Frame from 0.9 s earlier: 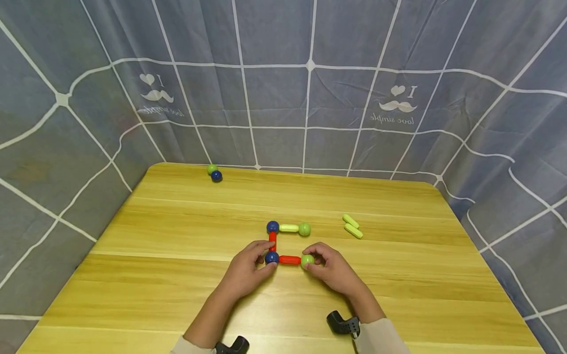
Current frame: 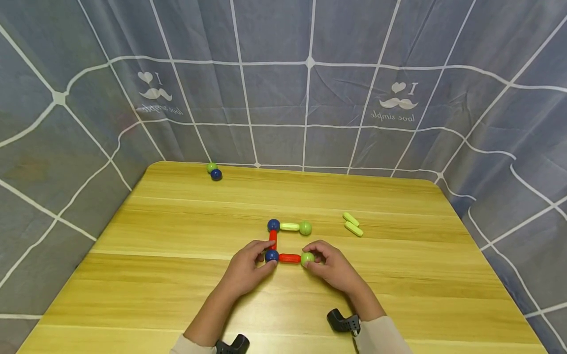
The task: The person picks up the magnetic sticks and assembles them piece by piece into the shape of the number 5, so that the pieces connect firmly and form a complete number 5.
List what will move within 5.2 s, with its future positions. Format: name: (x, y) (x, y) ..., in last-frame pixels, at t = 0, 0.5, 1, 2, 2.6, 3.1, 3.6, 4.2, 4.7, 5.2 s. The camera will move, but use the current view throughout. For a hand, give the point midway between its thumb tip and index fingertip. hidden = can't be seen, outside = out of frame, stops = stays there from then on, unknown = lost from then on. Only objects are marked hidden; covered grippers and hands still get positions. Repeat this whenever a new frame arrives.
lime green magnetic stick: (354, 229) (354, 229) (354, 229) (354, 229) (353, 228) (353, 229) (353, 235) (350, 237) (346, 240) (345, 240)
right hand: (301, 259) (301, 258) (304, 258) (305, 252) (351, 232) (349, 234) (351, 235) (348, 239) (347, 243) (345, 243)

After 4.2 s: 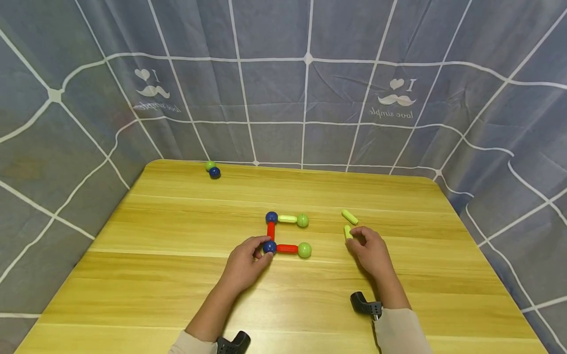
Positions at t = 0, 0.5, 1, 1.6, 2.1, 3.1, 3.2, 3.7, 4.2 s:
lime green magnetic stick: (348, 234) (344, 237) (344, 238) (340, 237) (335, 238) (319, 247) (316, 248) (306, 251) (305, 252)
right hand: (347, 237) (346, 241) (343, 240) (338, 238) (333, 241) (316, 248) (313, 249) (304, 251) (304, 251)

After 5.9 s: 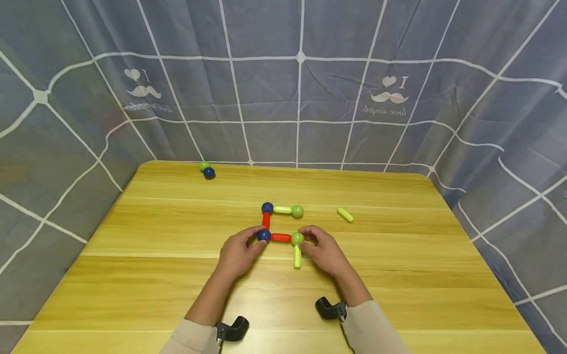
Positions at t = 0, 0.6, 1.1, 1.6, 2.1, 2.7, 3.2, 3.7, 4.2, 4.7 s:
left hand: (262, 235) (262, 236) (262, 236) (256, 231) (223, 202) (205, 174) (205, 173) (207, 172) (208, 175) (207, 179)

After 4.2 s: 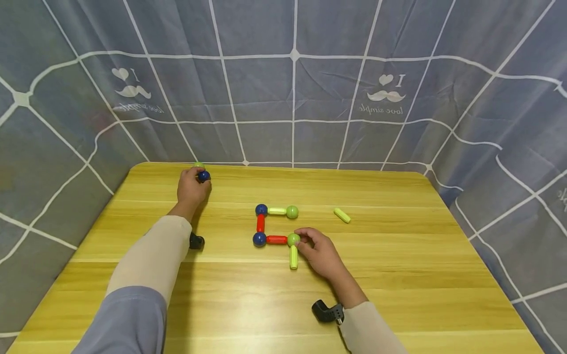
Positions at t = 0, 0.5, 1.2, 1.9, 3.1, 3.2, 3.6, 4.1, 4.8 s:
blue magnetic ball: (204, 176) (203, 182) (206, 188) (215, 201) (227, 228) (228, 231) (233, 241) (239, 247) (273, 267)
left hand: (202, 176) (201, 181) (203, 188) (212, 200) (225, 229) (226, 231) (230, 242) (237, 248) (272, 270)

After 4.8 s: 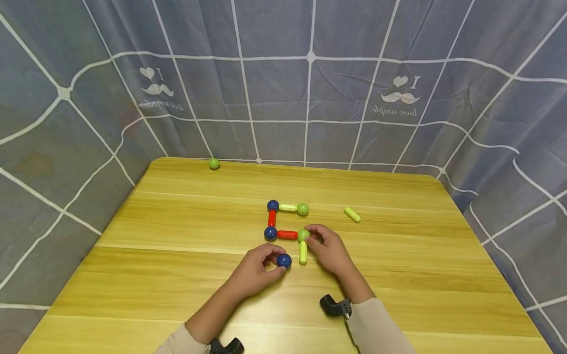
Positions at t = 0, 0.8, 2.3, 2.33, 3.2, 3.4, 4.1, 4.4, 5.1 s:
blue magnetic ball: (283, 261) (297, 267) (303, 269) stops
left hand: (283, 263) (295, 270) (297, 273) (297, 273) (295, 270) (293, 267) (264, 240) (248, 227) (257, 228)

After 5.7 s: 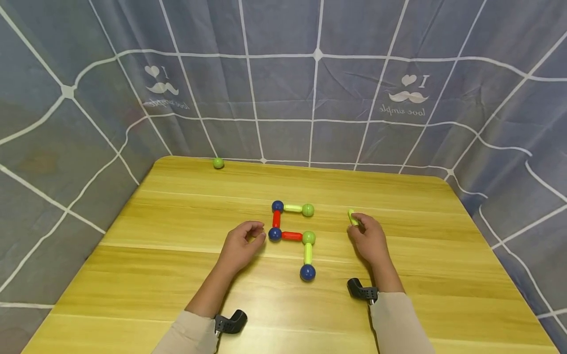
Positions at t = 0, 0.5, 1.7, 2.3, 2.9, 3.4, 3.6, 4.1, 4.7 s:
lime green magnetic stick: (353, 218) (350, 223) (346, 218) (328, 224) (314, 232) (308, 241) (306, 245) (298, 254) (291, 263)
right hand: (349, 221) (348, 225) (346, 218) (327, 225) (311, 234) (306, 243) (303, 247) (295, 257) (289, 265)

